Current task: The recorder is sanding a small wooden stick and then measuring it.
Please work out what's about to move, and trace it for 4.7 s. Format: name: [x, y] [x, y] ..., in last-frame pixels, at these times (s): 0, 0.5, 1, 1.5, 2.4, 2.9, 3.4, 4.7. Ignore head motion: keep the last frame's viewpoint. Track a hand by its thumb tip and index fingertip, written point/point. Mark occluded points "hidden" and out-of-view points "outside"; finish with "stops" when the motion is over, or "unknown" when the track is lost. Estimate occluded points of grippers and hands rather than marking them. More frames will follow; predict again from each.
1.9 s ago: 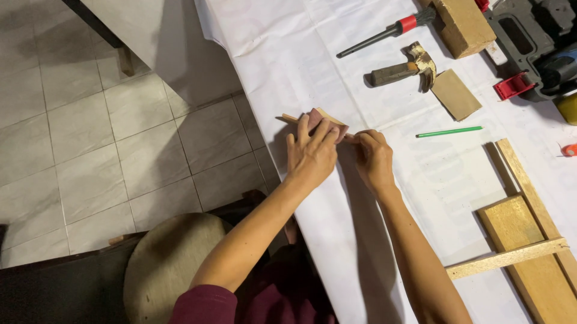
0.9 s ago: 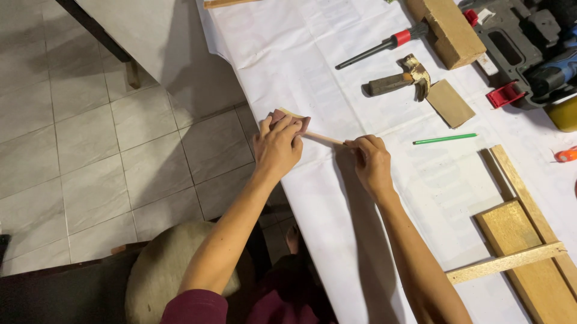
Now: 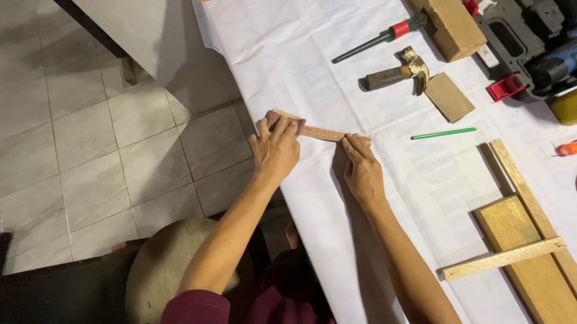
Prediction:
short wooden stick: [325, 134] [326, 136] [322, 132] [322, 133] [413, 180] [419, 183] [419, 183] [416, 179]
folded reddish-brown sandpaper: [284, 124] [297, 127] [323, 129] [319, 133] [411, 181] [440, 207] [415, 186] [437, 212]
left hand: [296, 142]/[298, 124] [303, 145]/[304, 131] [319, 124]/[323, 116] [297, 131]/[299, 123] [388, 171]/[391, 165] [398, 173]/[405, 166] [393, 162]/[401, 160] [389, 159]/[399, 159]
right hand: [356, 156]/[344, 137] [356, 157]/[345, 139] [302, 174]/[334, 124] [309, 152]/[310, 123] [388, 186]/[408, 167] [417, 211]/[439, 194] [396, 191]/[414, 172] [419, 222]/[438, 197]

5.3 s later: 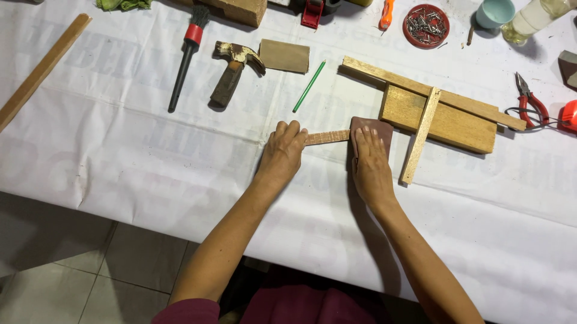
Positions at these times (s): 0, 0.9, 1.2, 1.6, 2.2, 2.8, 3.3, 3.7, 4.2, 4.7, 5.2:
short wooden stick: [330, 137] [328, 138] [333, 140] [335, 142] [329, 144] [330, 144] [326, 145] [326, 144] [323, 145] [317, 146] [313, 138]
folded reddish-brown sandpaper: [371, 140] [357, 140] [329, 142] [376, 143] [341, 146] [329, 149] [317, 151] [368, 144] [318, 152] [353, 139] [345, 130]
left hand: [302, 141]/[305, 135] [303, 141]/[305, 138] [298, 138]/[299, 146] [300, 141]/[299, 148] [297, 147]/[295, 150] [297, 148]/[297, 152] [292, 148]/[293, 153] [292, 148]/[291, 154] [290, 149]/[289, 153] [290, 151]/[291, 150] [286, 145]/[288, 149]
right hand: [367, 155]/[358, 128] [356, 162]/[347, 130] [322, 160]/[318, 135] [370, 159]/[363, 130] [338, 163]/[330, 138] [322, 166]/[318, 140] [314, 167]/[306, 140] [366, 160]/[353, 133] [310, 168]/[305, 144] [347, 159]/[340, 131] [343, 146]/[331, 122]

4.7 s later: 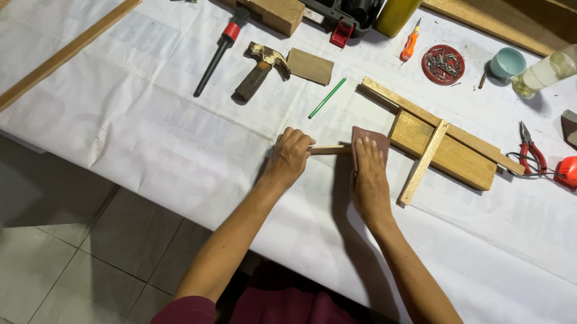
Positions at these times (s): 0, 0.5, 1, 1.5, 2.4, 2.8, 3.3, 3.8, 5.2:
short wooden stick: [335, 150] [332, 142] [337, 148] [325, 149] [324, 149] [316, 154] [297, 164] [189, 136] [53, 67]
folded reddish-brown sandpaper: [370, 149] [362, 141] [320, 152] [366, 150] [371, 144] [364, 138] [340, 133] [239, 100] [96, 47]
left hand: [309, 150]/[310, 149] [306, 144]/[307, 148] [298, 152]/[301, 149] [296, 149]/[291, 153] [298, 154]/[300, 150] [293, 160]/[300, 155] [278, 181]/[282, 179] [167, 161]/[161, 141] [37, 73]/[30, 53]
right hand: [361, 168]/[359, 139] [358, 155]/[351, 130] [314, 171]/[312, 142] [360, 167]/[352, 140] [365, 157]/[362, 126] [356, 159]/[337, 145] [335, 162]/[318, 146] [234, 129]/[199, 115] [68, 53]/[34, 38]

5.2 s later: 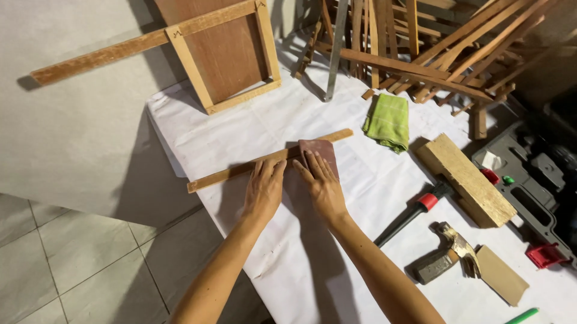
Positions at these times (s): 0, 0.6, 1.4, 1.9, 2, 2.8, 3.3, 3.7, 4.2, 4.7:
short wooden stick: [281, 168] [298, 156] stops
folded reddish-brown sandpaper: [318, 160] [409, 181] [414, 183] stops
left hand: [275, 178]/[282, 161] [397, 183]/[415, 170] [416, 199]/[441, 189] [527, 322]/[558, 314] outside outside outside outside outside outside
right hand: [311, 177]/[297, 157] [411, 201]/[407, 178] [442, 244]/[456, 222] outside outside outside outside outside outside outside

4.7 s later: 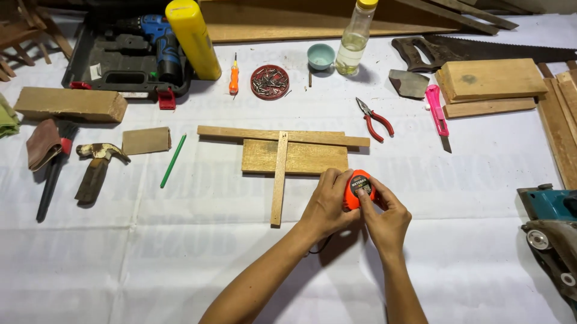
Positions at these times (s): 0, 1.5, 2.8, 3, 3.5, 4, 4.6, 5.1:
short wooden stick: outside outside outside outside outside outside [181, 193] [255, 220]
orange tape measure: [359, 189] hidden hidden hidden hidden [318, 211] stops
left hand: [357, 210]/[351, 170] [71, 255]/[58, 238] outside outside outside outside [174, 197]/[170, 189] [256, 218]/[250, 213]
right hand: [361, 192]/[372, 177] [59, 255]/[40, 237] outside outside outside outside [188, 194]/[170, 186] [272, 218]/[253, 207]

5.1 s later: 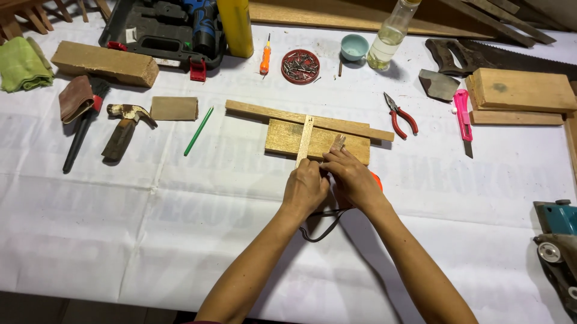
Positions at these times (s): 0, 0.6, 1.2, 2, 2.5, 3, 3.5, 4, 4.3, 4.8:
short wooden stick: [323, 177] [331, 134] stops
orange tape measure: [371, 185] [371, 185] [371, 185] [371, 185] [371, 185] [367, 179] [363, 171] [334, 165] [332, 170] [329, 176]
T-shaped joined wooden strips: [309, 121] [309, 110] [284, 108] [275, 105] stops
left hand: [322, 177]/[315, 172] [319, 128]/[310, 114] [289, 120]/[281, 105] [308, 128]/[303, 113] [337, 160]/[329, 147] [369, 190]/[364, 148] [369, 177]/[352, 143] [342, 165]/[320, 142] [346, 175]/[326, 140] [336, 173]/[320, 154]
right hand: [338, 177]/[322, 165] [367, 125]/[365, 112] [350, 113]/[342, 98] [371, 119]/[365, 102] [367, 137]/[366, 125] [378, 162]/[379, 147] [378, 160]/[379, 148] [352, 157]/[351, 146] [350, 154]/[347, 150] [348, 150]/[346, 149]

